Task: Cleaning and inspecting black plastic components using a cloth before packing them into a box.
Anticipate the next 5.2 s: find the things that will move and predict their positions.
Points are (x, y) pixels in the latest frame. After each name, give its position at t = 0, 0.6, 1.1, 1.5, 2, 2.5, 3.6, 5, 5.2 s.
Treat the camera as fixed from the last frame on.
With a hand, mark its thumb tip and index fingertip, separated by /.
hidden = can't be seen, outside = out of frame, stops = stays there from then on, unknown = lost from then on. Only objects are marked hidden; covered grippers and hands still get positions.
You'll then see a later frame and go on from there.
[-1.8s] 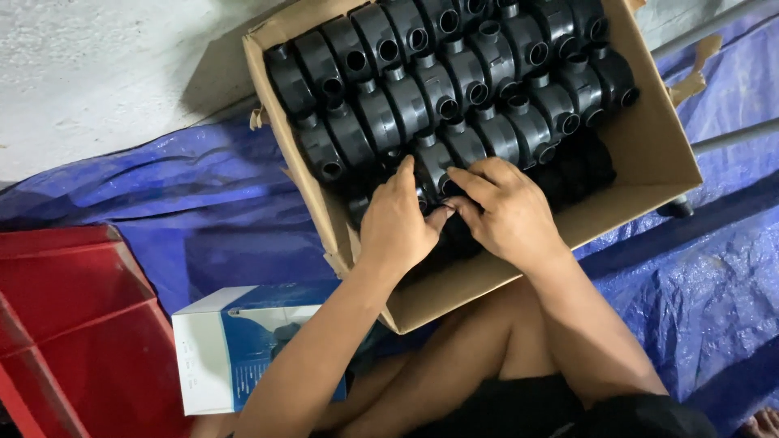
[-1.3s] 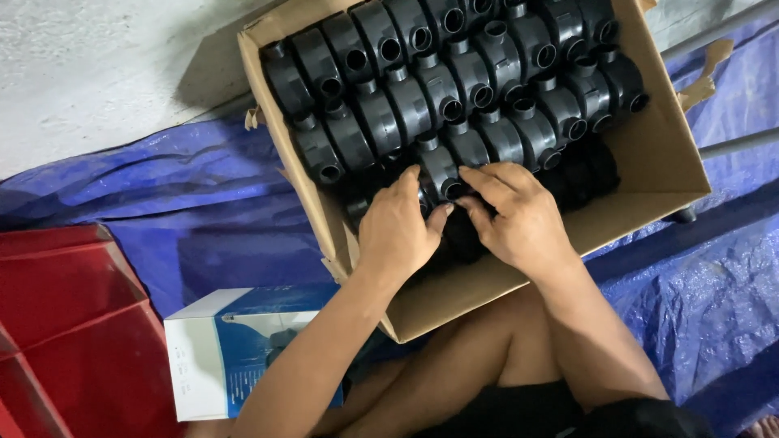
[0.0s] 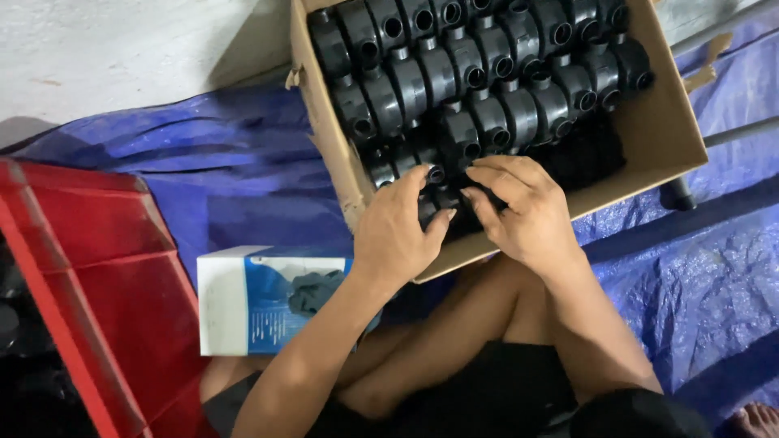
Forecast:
round black plastic component: hidden hidden hidden hidden hidden hidden outside (6, 371) outside
left hand: (447, 215)/(425, 170) (402, 296)/(370, 243) (351, 351)/(314, 302) (282, 391)/(228, 350) outside/(110, 423) outside outside (1, 385)/(15, 360) outside
right hand: (468, 185)/(466, 172) (423, 266)/(417, 251) (367, 326)/(360, 309) (296, 368)/(280, 349) (189, 417)/(161, 401) (174, 426)/(141, 409) outside (53, 372)/(29, 336) (30, 379)/(22, 341)

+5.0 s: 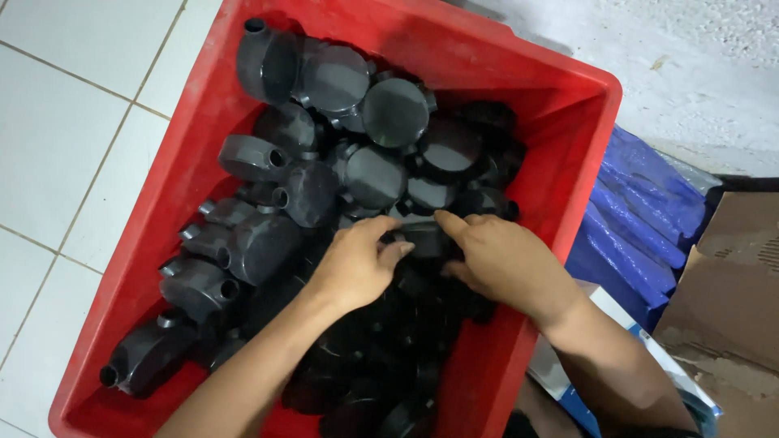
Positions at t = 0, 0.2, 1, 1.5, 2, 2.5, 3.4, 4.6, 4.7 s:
round black plastic component: (421, 238) (423, 240) (435, 265) (618, 368) outside outside (666, 406) (667, 407) (672, 412)
dark teal cloth: (696, 411) (696, 411) (696, 411) (696, 411) (696, 411) (724, 428) outside (695, 396) (697, 437)
left hand: (410, 247)/(404, 225) (402, 236)/(402, 222) (394, 224)/(406, 216) (567, 418)/(600, 312) outside outside/(718, 389) (621, 431)/(649, 360) outside/(654, 361) (646, 434)/(660, 364)
right hand: (454, 275)/(442, 219) (447, 269)/(445, 223) (441, 318)/(447, 200) (577, 404)/(633, 289) outside outside/(741, 393) outside (621, 416)/(676, 384) outside/(676, 410)

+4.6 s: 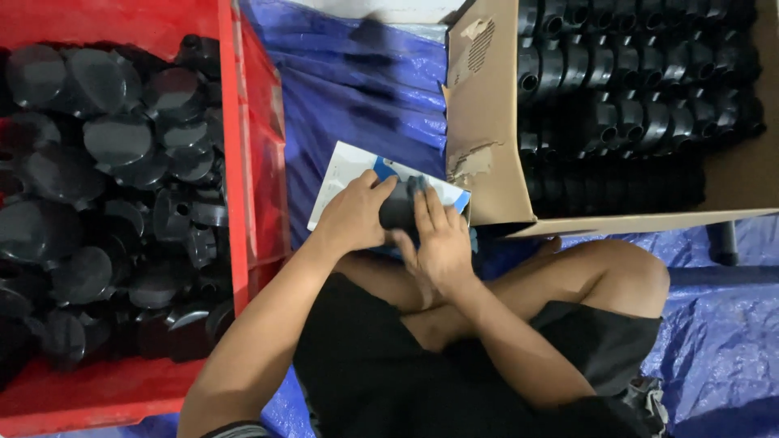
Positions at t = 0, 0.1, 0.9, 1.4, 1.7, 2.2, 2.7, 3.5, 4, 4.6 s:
dark teal cloth: (421, 190) (431, 219) (424, 187) (426, 194) (428, 191) (434, 190) (433, 192) (464, 238) (465, 235) (413, 194)
left hand: (405, 240)/(392, 181) (397, 235)/(395, 181) (399, 232)/(394, 180) (397, 238)/(391, 179) (389, 232)/(394, 177) (392, 227)/(394, 176) (385, 228)/(394, 178) (384, 228)/(393, 180) (382, 229)/(393, 181) (409, 234)/(398, 190)
right hand: (394, 235)/(418, 191) (398, 254)/(423, 209) (390, 226)/(418, 182) (387, 235)/(417, 192) (388, 233)/(421, 188) (390, 221)/(422, 177) (387, 228)/(418, 180) (378, 225)/(404, 180) (374, 227)/(399, 179) (386, 254)/(400, 195)

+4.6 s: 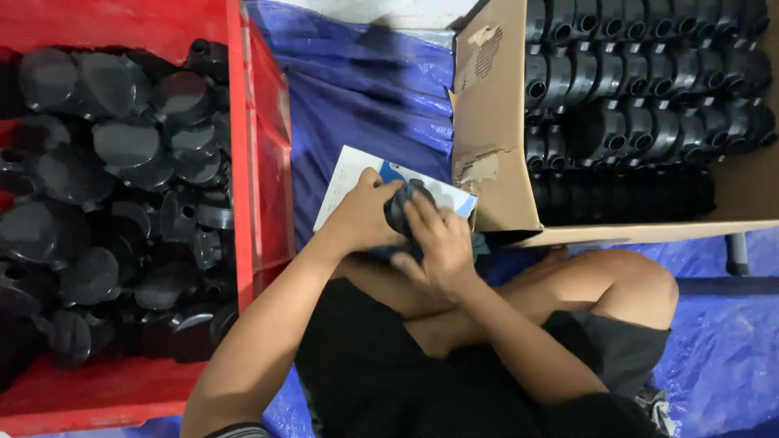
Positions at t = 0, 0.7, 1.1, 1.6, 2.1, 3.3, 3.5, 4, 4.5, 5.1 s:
dark teal cloth: (420, 201) (473, 244) (474, 246) (473, 243) (472, 243) (433, 207) (464, 240) (454, 234) (422, 199) (474, 251)
left hand: (415, 240)/(405, 196) (396, 239)/(410, 186) (411, 236)/(408, 195) (406, 237)/(406, 188) (410, 235)/(401, 209) (400, 247)/(414, 185) (402, 246)/(409, 187) (401, 243)/(403, 181) (392, 237)/(411, 179) (394, 240)/(400, 190)
right hand: (392, 260)/(407, 202) (407, 240)/(404, 215) (399, 247)/(399, 220) (399, 227)/(403, 201) (406, 221)/(407, 195) (410, 244)/(431, 203) (396, 272)/(431, 223) (424, 259)/(422, 227) (427, 218)/(422, 190) (393, 238)/(407, 196)

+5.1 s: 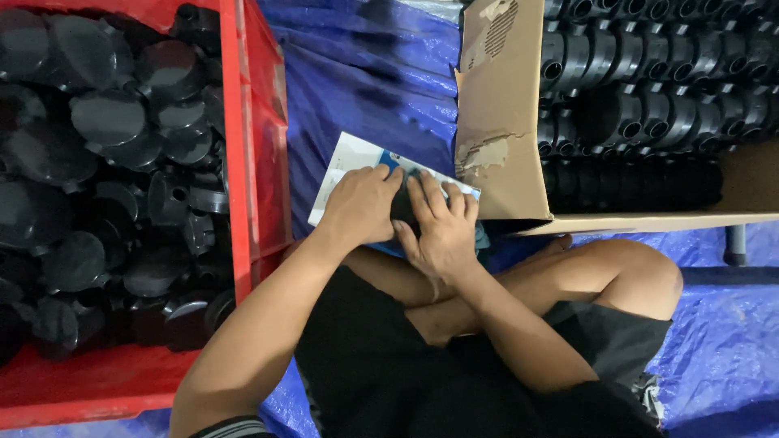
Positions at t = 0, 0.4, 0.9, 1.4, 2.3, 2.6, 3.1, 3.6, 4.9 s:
left hand: (394, 225)/(401, 172) (394, 232)/(401, 172) (392, 230)/(408, 177) (395, 228)/(407, 176) (384, 227)/(405, 172) (377, 215)/(395, 176) (390, 221)/(400, 168) (388, 225)/(417, 169) (382, 218)/(402, 170)
right hand: (394, 223)/(410, 178) (387, 250)/(413, 192) (382, 261)/(418, 198) (384, 252)/(417, 189) (388, 266)/(409, 210) (371, 237)/(398, 183) (394, 238)/(424, 188) (388, 270)/(413, 213) (369, 244)/(401, 184)

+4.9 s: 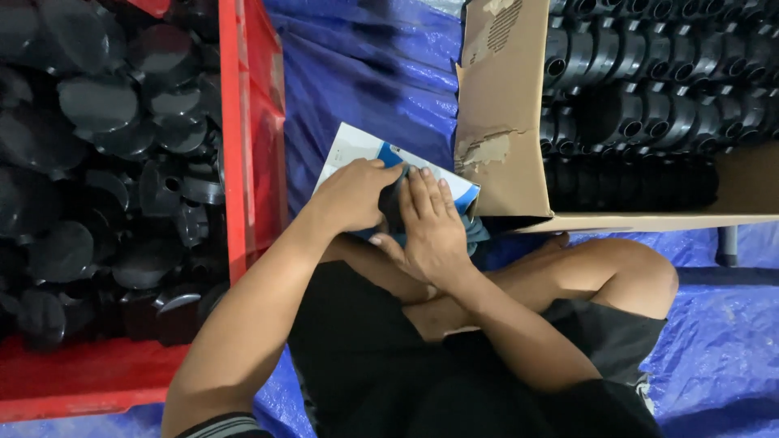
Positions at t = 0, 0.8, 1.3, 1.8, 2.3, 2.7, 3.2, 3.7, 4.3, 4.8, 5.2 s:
round black plastic component: (394, 202) (403, 205) (401, 205) (406, 201) (404, 203) (413, 202) (403, 203) (400, 198) (411, 194) stops
left hand: (382, 215)/(403, 167) (384, 219)/(406, 167) (389, 221)/(411, 173) (394, 221)/(411, 168) (393, 226)/(405, 173) (399, 232)/(410, 172) (386, 231)/(405, 163) (394, 215)/(404, 168) (393, 219)/(400, 169) (396, 220)/(401, 170) (403, 230)/(401, 176)
right hand: (368, 241)/(402, 181) (386, 247)/(423, 187) (376, 252)/(413, 193) (385, 241)/(425, 183) (379, 242)/(419, 181) (390, 275)/(415, 215) (390, 243)/(424, 183) (376, 248)/(409, 184) (374, 264)/(394, 198) (372, 276)/(397, 206) (381, 273)/(405, 205)

